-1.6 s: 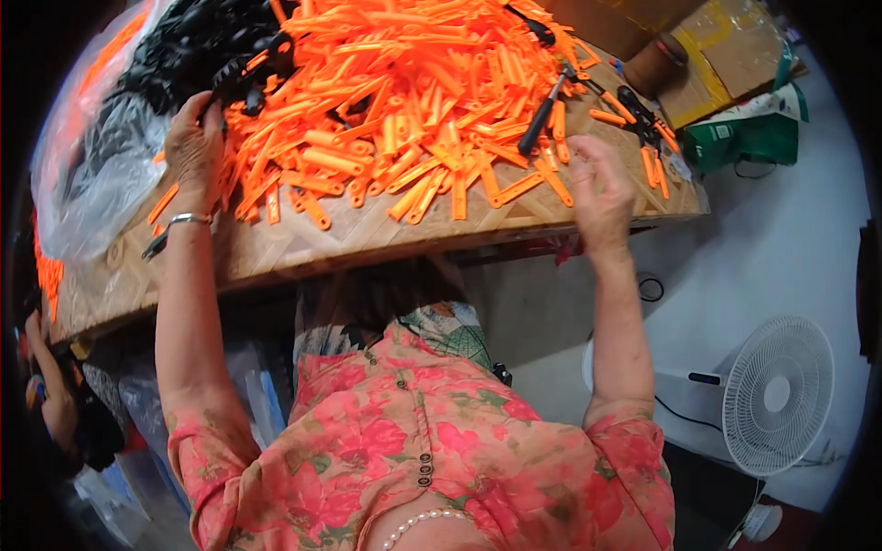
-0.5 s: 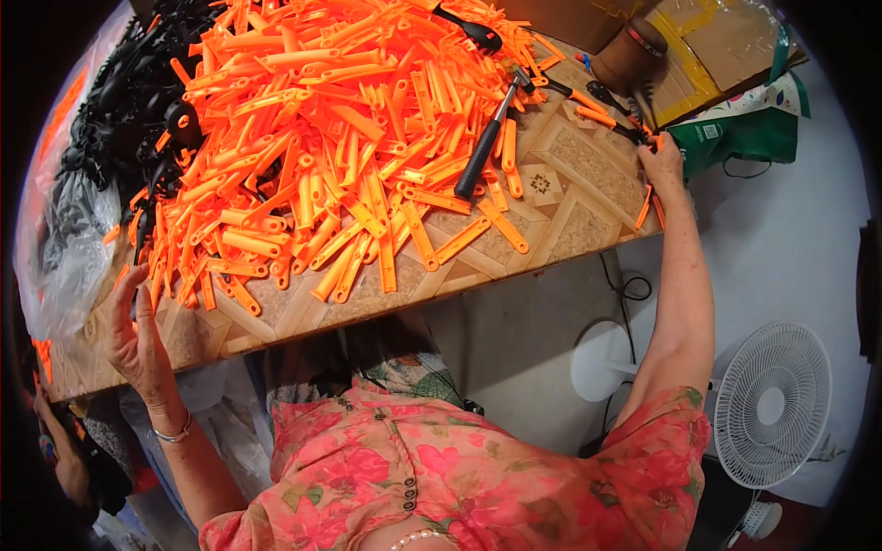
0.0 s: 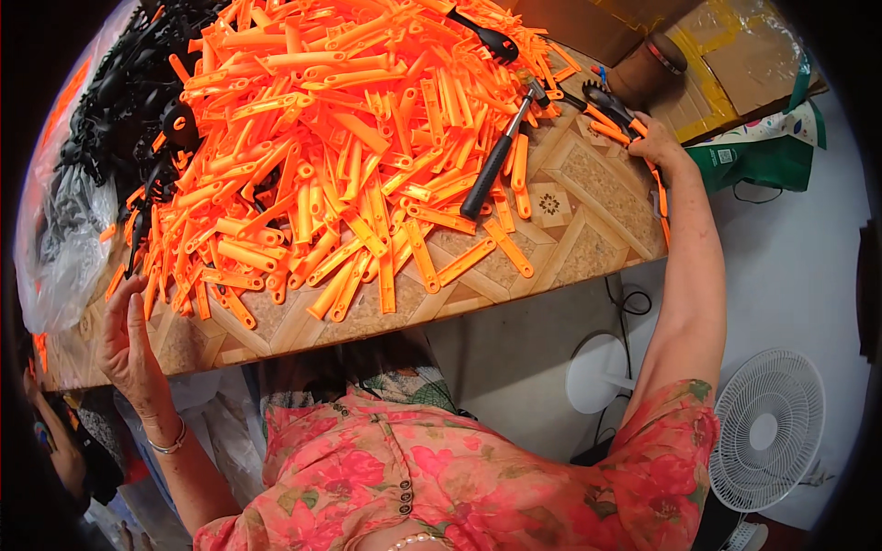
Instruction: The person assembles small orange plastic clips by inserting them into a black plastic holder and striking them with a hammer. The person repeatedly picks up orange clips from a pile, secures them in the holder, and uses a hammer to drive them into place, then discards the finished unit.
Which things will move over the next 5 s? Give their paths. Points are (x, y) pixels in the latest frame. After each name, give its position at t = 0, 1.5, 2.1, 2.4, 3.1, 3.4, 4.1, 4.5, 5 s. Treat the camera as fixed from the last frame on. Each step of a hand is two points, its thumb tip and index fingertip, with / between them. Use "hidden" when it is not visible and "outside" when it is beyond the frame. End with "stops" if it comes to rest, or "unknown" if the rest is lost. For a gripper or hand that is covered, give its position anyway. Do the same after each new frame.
bunch of black pasta servers with orange handles: (634, 138) (212, 415) (238, 450) (241, 431) stops
orange plastic handle piece: hidden (665, 252) (665, 252) (665, 252) (666, 207) (640, 208) (490, 223) (380, 190) hidden
black pasta server with orange handle: (579, 105) (579, 105) (579, 105) (579, 105) (579, 105) (587, 99) (458, 162) (223, 358) (216, 371)
black pasta server with orange handle: (477, 30) (477, 30) (477, 30) (477, 30) (477, 30) (477, 30) (477, 30) (477, 30) (355, 200)
left hand: (130, 299)/(132, 279) (198, 401)/(210, 380) (213, 454)/(220, 439) (202, 435)/(213, 439) (152, 312)/(103, 291) (155, 292)/(121, 268) (184, 313)/(151, 284) (207, 342)/(219, 312) (180, 342)/(205, 321)
right hand: (631, 149)/(631, 113) (231, 427)/(199, 392) (225, 454)/(200, 446) (614, 212)/(628, 194) (666, 206)/(668, 201) (607, 121)/(616, 109) (474, 197)/(478, 201) (364, 173)/(352, 162) (542, 26)/(545, 20)

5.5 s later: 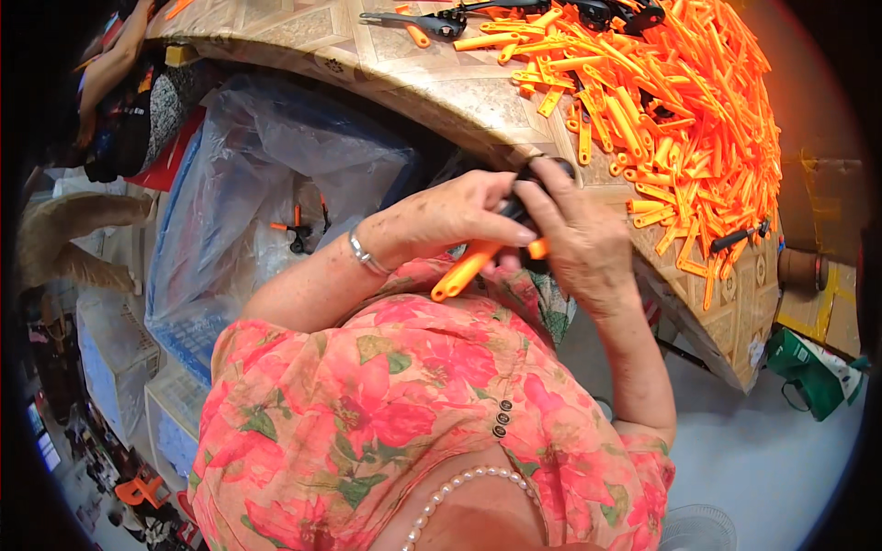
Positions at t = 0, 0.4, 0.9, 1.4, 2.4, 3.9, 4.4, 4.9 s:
black pasta server with orange handle: (489, 241) (286, 241) hidden hidden hidden hidden hidden hidden
black pasta server with orange handle: (529, 214) (291, 236) hidden hidden hidden hidden hidden hidden
black pasta server head: hidden hidden hidden hidden (594, 134) (562, 137) (561, 143) (559, 144)
orange plastic handle piece: hidden hidden hidden (601, 132) (634, 217) (600, 220) stops
left hand: (532, 231)/(544, 209) (307, 232)/(299, 217) (479, 145)/(485, 98) (561, 146)/(557, 115) (619, 162)/(632, 165) (586, 186)/(592, 177) stops
right hand: (546, 218)/(531, 178) (720, 196)/(723, 176) (745, 130)/(764, 121) (600, 147)/(611, 153) (631, 228)/(646, 220) (678, 249)/(697, 249) (697, 248)/(701, 242) (703, 247)/(710, 239)

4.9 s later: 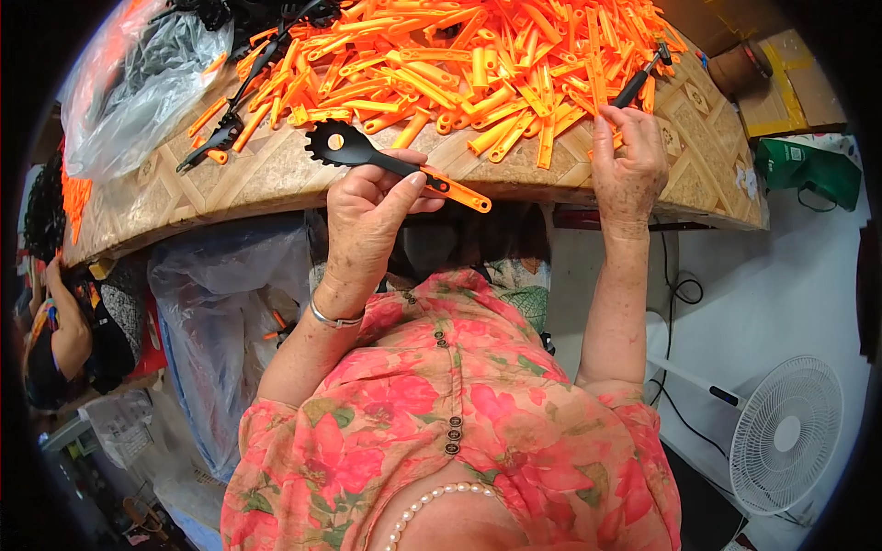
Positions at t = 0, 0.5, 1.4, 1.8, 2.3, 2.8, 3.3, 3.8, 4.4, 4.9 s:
black pasta server head: (364, 152) (372, 151) (393, 159) (395, 169) (405, 174) (396, 180) (394, 173) (387, 143) (395, 243) (412, 254)
orange plastic handle piece: (459, 191) (466, 194) (492, 195) (491, 198) (487, 201) (497, 213) (471, 210) (454, 208) (450, 201) (431, 179)
orange plastic handle piece: (546, 143) (554, 147) (490, 203) (489, 206) (485, 205) (495, 217) (469, 213) (452, 209) (451, 201) (432, 180)
left hand: (416, 173)/(422, 157) (424, 174)/(431, 158) (450, 191)/(453, 178) (453, 202)/(461, 178) (455, 203)/(466, 178) (465, 216)/(465, 187) (453, 211)/(453, 188) (426, 210)/(426, 186) (419, 258)/(435, 203) (421, 234)/(428, 192)
right hand: (602, 123)/(603, 110) (562, 155)/(545, 138) (492, 210)/(493, 190) (492, 218)/(497, 193) (490, 215)/(492, 192) (482, 219)/(490, 194) (465, 225)/(480, 219) (458, 211)/(448, 223) (451, 201)/(471, 207) (424, 165)/(426, 140)

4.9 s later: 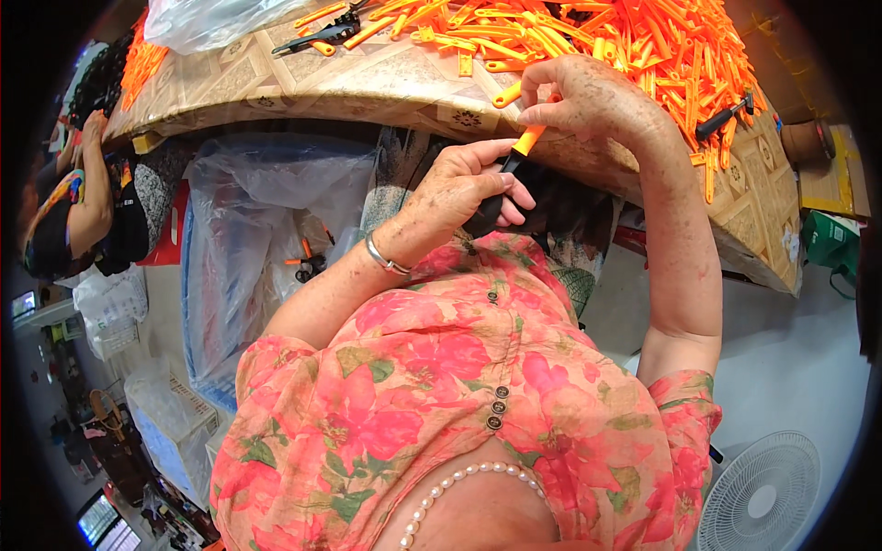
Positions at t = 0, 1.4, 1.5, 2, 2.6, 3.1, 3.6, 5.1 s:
black pasta server head: (493, 196) (510, 183) (511, 181) (510, 178) (507, 176) (506, 171) (490, 176) (462, 155)
orange plastic handle piece: (533, 132) (548, 109) (551, 109) (547, 111) (548, 101) (540, 101) (543, 95) (512, 99)
orange plastic handle piece: (533, 134) (548, 109) (551, 109) (547, 111) (548, 101) (540, 101) (543, 95) (512, 99)
small hammer with black grip: (722, 118) (722, 135) (634, 177) (602, 159) (592, 175) (611, 159) (645, 164) (579, 142)
left hand: (513, 175)/(525, 145) (528, 161)/(537, 142) (529, 158)/(539, 142) (528, 153)/(539, 145) (529, 150)/(541, 147) (526, 143)/(539, 143) (514, 130)/(530, 142) (489, 130)/(495, 134)
right hand: (531, 117)/(536, 98) (703, 177)/(720, 149) (638, 220)/(653, 177) (612, 211)/(613, 167) (606, 225)/(607, 183) (609, 217)/(616, 175) (635, 214)/(646, 175) (588, 190)/(591, 146)

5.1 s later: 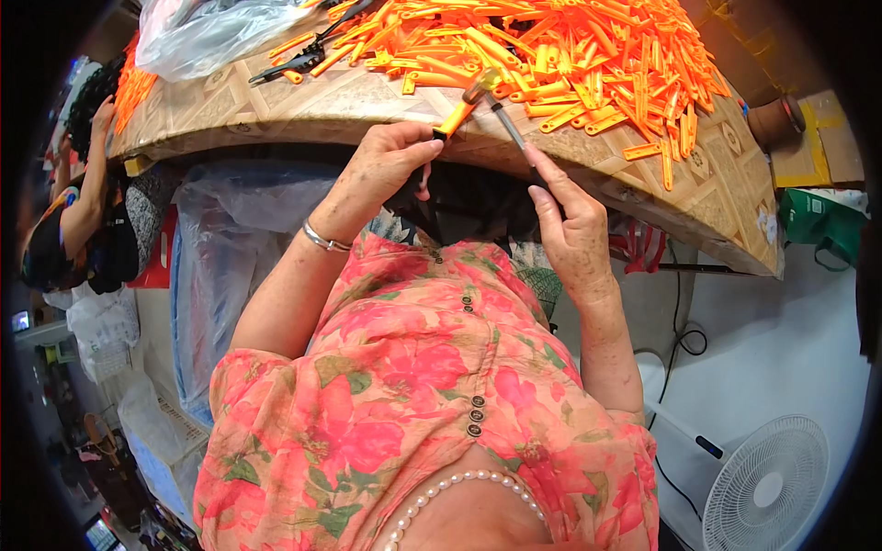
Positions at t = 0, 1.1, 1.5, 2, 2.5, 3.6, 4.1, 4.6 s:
small hammer with black grip: (520, 142) (726, 183) (712, 175) stops
black pasta server head: (295, 65) (295, 65) (295, 65) (295, 65) (303, 59) (485, 105) (502, 108) (488, 127)
orange plastic handle piece: hidden hidden hidden hidden hidden (620, 80) (550, 152) (548, 168)
left hand: (440, 142)/(448, 146) (262, 290)/(263, 294) (328, 189)/(327, 173) (492, 131)/(502, 114) (297, 66)/(303, 44) (466, 81)/(496, 79) (492, 96)/(504, 91) (514, 140)/(523, 130)
right hand: (538, 189)/(535, 145) (704, 187)/(726, 178) (682, 191)/(707, 162) (596, 100)/(603, 75) (580, 96)/(589, 69) (606, 80)/(614, 68) (560, 158)/(557, 142) (541, 165)/(548, 134)

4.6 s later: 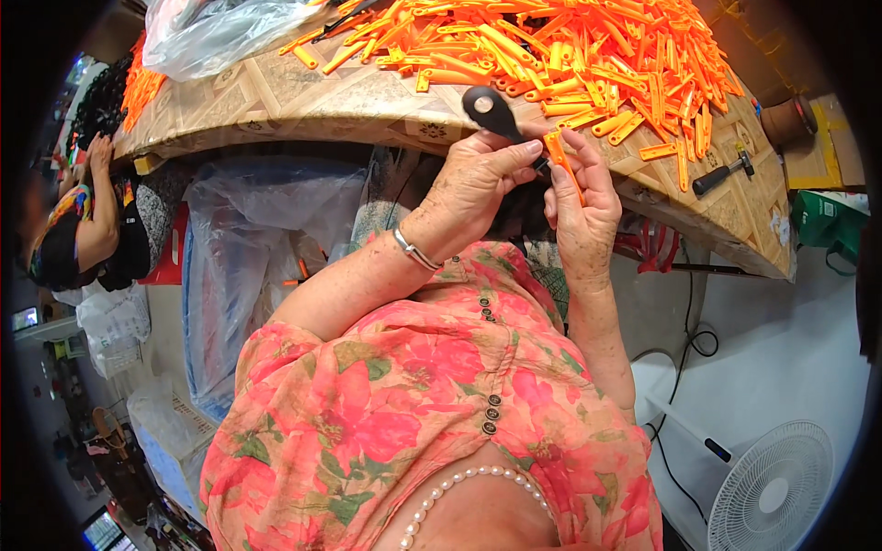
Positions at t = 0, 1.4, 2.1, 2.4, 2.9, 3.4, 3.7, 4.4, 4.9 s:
black pasta server head: (503, 125) (489, 127) (499, 124) (502, 130) (487, 186) (489, 215) (473, 226) (473, 201) (464, 198)
orange plastic handle piece: (564, 167) (566, 181) (575, 187) (585, 192) (577, 214) (565, 215) (535, 192) (499, 142) (502, 124)
left hand: (529, 139)/(538, 128) (532, 154)/(549, 148) (545, 169)/(560, 156) (551, 187)/(568, 164) (529, 181)/(563, 191) (472, 144)/(525, 208) (519, 204)/(514, 230) (488, 153)/(494, 190) (488, 143)/(494, 181)
right hand: (557, 164)/(563, 132) (552, 177)/(558, 167) (558, 181)/(561, 173) (572, 182)/(580, 174) (571, 203)/(582, 195) (563, 210)/(565, 215) (543, 191)/(551, 185) (496, 151)/(491, 140) (698, 153)/(721, 149)

